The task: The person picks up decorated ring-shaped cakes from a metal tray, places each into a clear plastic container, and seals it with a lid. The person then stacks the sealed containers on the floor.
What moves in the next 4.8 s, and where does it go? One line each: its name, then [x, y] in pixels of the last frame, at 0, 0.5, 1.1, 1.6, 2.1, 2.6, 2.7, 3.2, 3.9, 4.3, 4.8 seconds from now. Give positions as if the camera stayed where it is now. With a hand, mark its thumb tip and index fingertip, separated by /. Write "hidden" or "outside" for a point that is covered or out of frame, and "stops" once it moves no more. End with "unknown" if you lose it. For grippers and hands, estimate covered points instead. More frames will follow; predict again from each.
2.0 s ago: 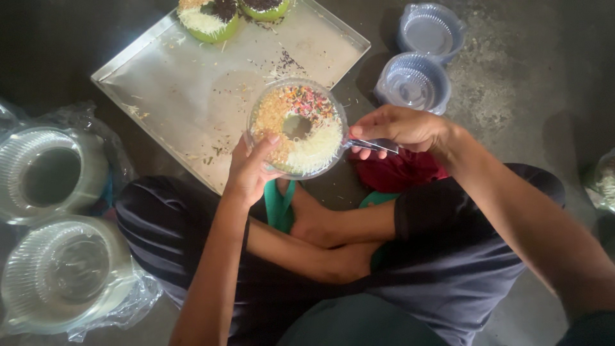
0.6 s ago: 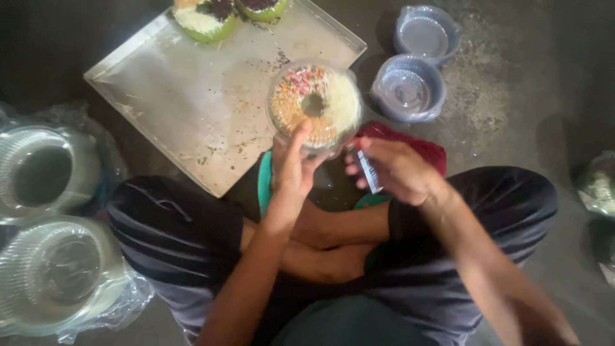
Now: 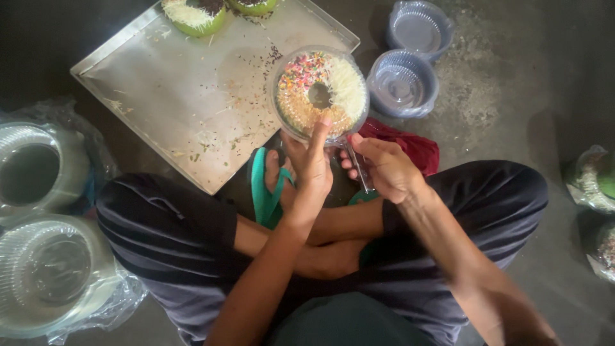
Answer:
rainbow-sprinkle ring cake in clear lidded container: [320, 95] [292, 88] [382, 127] outside outside outside outside outside outside outside hidden
small metal stapler: [358, 165] [338, 159] [327, 167] stops
left hand: [323, 122]/[299, 109] [292, 111]/[272, 103] [348, 101]/[361, 107] [489, 125]/[486, 122] [401, 105]/[405, 105] [398, 111]/[402, 110] [396, 110]/[400, 109] [382, 111]/[388, 109] [366, 110]/[374, 112] [355, 116]/[364, 115] [207, 68]/[215, 70]
right hand: [357, 137]/[345, 144] [335, 149]/[329, 147] [456, 133]/[410, 127] outside outside outside outside [598, 268]/[597, 267] outside/[610, 300] outside unknown

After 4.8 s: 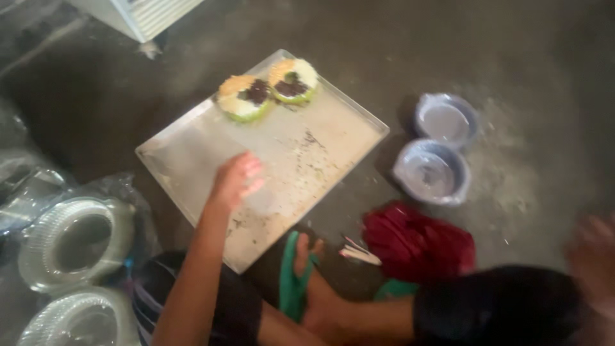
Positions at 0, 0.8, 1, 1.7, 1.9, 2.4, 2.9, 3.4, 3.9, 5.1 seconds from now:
green ring cake with chocolate, nuts and cheese: [244, 97] [248, 95] [251, 107] [274, 157] [276, 160] [266, 159] [257, 156] [253, 159] [274, 159] [433, 156]
left hand: [246, 153]/[253, 153] [213, 80]/[226, 88] [213, 97]/[231, 104] [244, 161]/[233, 158] [249, 170]/[244, 168] [241, 162]/[258, 146] [227, 174]/[246, 157] [222, 173]/[239, 155] [237, 166]/[255, 152] [372, 139]/[394, 141]

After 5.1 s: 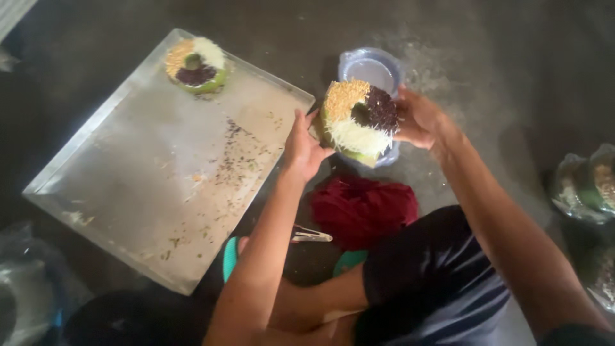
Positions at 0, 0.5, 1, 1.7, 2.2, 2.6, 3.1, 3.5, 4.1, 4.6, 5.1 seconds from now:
green ring cake with chocolate, nuts and cheese: [359, 117] [369, 130] [366, 130] stops
left hand: [298, 112]/[322, 109] [322, 108]/[333, 121] [319, 112]/[327, 122] [319, 108]/[334, 120] [319, 107]/[323, 117] [317, 112]/[317, 119] [379, 174]/[381, 132] [377, 180]/[377, 139] [337, 131]/[330, 103] [220, 188]/[235, 181] [202, 197]/[216, 182]
right hand: [399, 88]/[379, 106] [409, 82]/[385, 110] [404, 88]/[390, 99] [416, 90]/[407, 102] [414, 138]/[384, 155] [418, 142]/[394, 156] [544, 164]/[504, 156] [514, 177]/[479, 169] [397, 154]/[394, 147] [350, 162]/[358, 161] [359, 154]/[362, 157]

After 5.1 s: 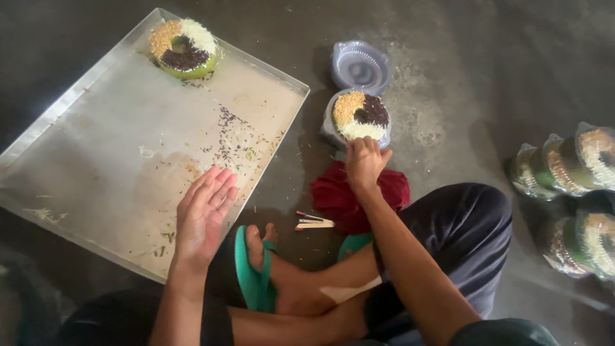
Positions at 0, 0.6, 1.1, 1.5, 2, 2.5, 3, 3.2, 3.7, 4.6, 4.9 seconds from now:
clear ribbed plastic lid: [361, 67] [361, 67] [361, 67] [361, 67] [361, 67] [361, 67] [361, 67] [361, 67] [361, 67] [349, 74] [351, 70]
left hand: [207, 180]/[216, 168] [211, 180]/[217, 167] [208, 183]/[211, 172] [200, 183]/[190, 169] [199, 186]/[186, 171] [200, 186]/[185, 171] [198, 186]/[183, 172] [198, 187]/[183, 173] [197, 193]/[182, 179] [203, 216]/[183, 201] [204, 214]/[182, 198]
right hand: [350, 144]/[353, 146] [361, 140]/[363, 143] [388, 130]/[387, 126] [383, 146]/[386, 142] [372, 145]/[376, 146] [378, 141]/[381, 142] [393, 135]/[390, 127] [392, 140]/[391, 135] [364, 118]/[364, 113] [379, 61]/[379, 51] [381, 56]/[384, 48]

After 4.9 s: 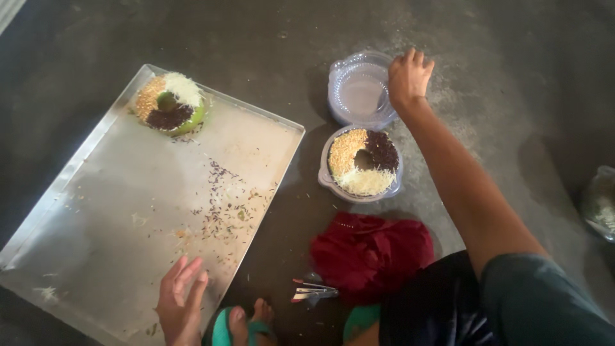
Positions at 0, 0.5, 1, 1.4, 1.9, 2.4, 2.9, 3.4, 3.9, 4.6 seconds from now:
green ring cake with chocolate, nuts and cheese: [363, 162] [363, 162] [363, 162] [363, 162] [363, 162] [363, 162] [363, 162] [363, 162] [363, 162] [367, 182]
clear plastic container base: [361, 165] [361, 165] [361, 165] [361, 165] [361, 165] [361, 165] [361, 165] [361, 165] [361, 165] [364, 186]
clear ribbed plastic lid: [364, 88] [364, 88] [359, 89] [353, 92] [357, 98] [361, 96] [365, 100] [370, 96] [386, 89] [391, 72]
left hand: [205, 278]/[184, 260] [204, 276]/[183, 260] [239, 229]/[223, 211] [298, 158]/[293, 146] [326, 135]/[333, 120] [326, 128]/[343, 125] [333, 127]/[340, 128] [326, 133]/[333, 124] [305, 178]/[309, 171] [315, 180]/[317, 181]
right hand: [399, 68]/[402, 58] [398, 68]/[403, 45] [389, 86]/[375, 89] [374, 95]/[359, 107] [379, 100]/[364, 115] [384, 105]/[367, 120] [389, 112]/[372, 124] [397, 114]/[377, 126] [402, 113]/[380, 125] [398, 103]/[382, 111]

